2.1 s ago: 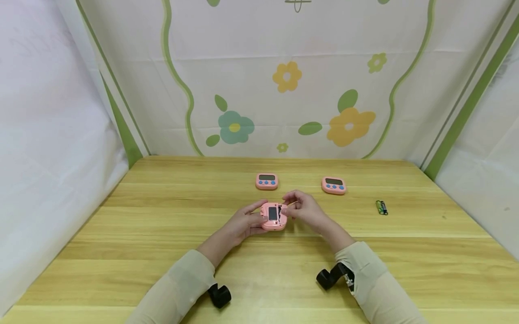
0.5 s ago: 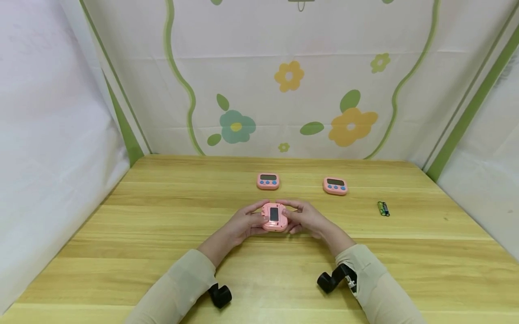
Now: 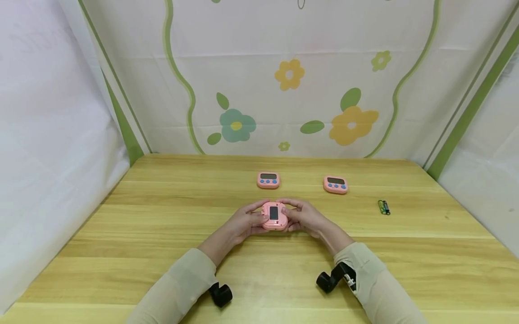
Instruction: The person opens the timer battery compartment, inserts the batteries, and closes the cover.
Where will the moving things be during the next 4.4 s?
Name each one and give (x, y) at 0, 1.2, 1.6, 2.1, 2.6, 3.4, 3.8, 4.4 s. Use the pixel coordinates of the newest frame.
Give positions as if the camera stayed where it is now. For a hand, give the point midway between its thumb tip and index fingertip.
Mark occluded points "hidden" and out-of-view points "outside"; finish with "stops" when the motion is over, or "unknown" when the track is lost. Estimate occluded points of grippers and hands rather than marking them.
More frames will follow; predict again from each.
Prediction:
pink digital timer: (274, 216) (275, 206) (273, 209) (275, 208) (276, 207) (257, 195) (220, 183) (201, 179)
left hand: (269, 210) (265, 204) (268, 206) (267, 208) (268, 207) (250, 197) (212, 185) (190, 179)

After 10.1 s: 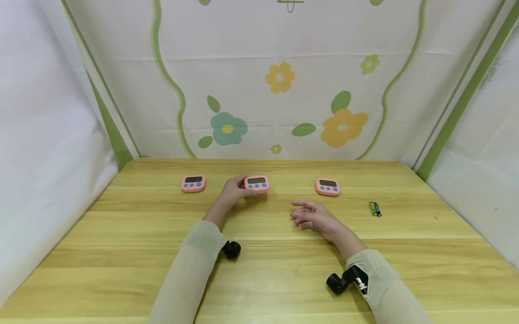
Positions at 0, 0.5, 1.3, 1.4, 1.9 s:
pink digital timer: (256, 184) (259, 189) (259, 199) stops
left hand: (255, 185) (255, 188) (255, 200) stops
right hand: (294, 210) (294, 210) (295, 210) (295, 209) (285, 204)

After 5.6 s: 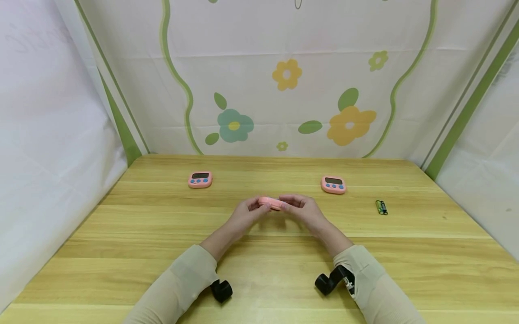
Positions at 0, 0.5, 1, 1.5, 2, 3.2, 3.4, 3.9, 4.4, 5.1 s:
pink battery cover: hidden (282, 202) (284, 206) (285, 209) (284, 212) (286, 212) (286, 212) (287, 209) (288, 207) (296, 199)
right hand: (280, 202) (283, 198) (283, 199) (281, 202) (280, 206) (281, 206) (281, 205) (284, 203) (290, 201) (302, 195)

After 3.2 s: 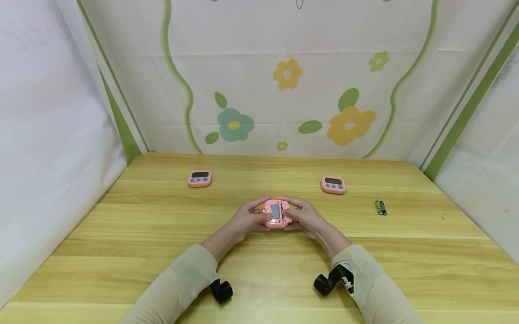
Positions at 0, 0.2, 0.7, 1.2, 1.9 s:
pink battery cover: (286, 212) (286, 211) (287, 209) (288, 207) (296, 199)
right hand: (281, 206) (281, 205) (284, 203) (290, 201) (302, 195)

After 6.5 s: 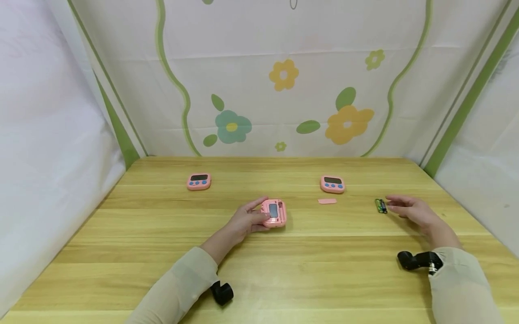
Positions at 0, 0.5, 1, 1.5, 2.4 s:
green and black battery: (384, 206) (384, 206) (383, 205) (384, 205) (380, 196)
right hand: (391, 202) (387, 204) (385, 205) (385, 206) (382, 197)

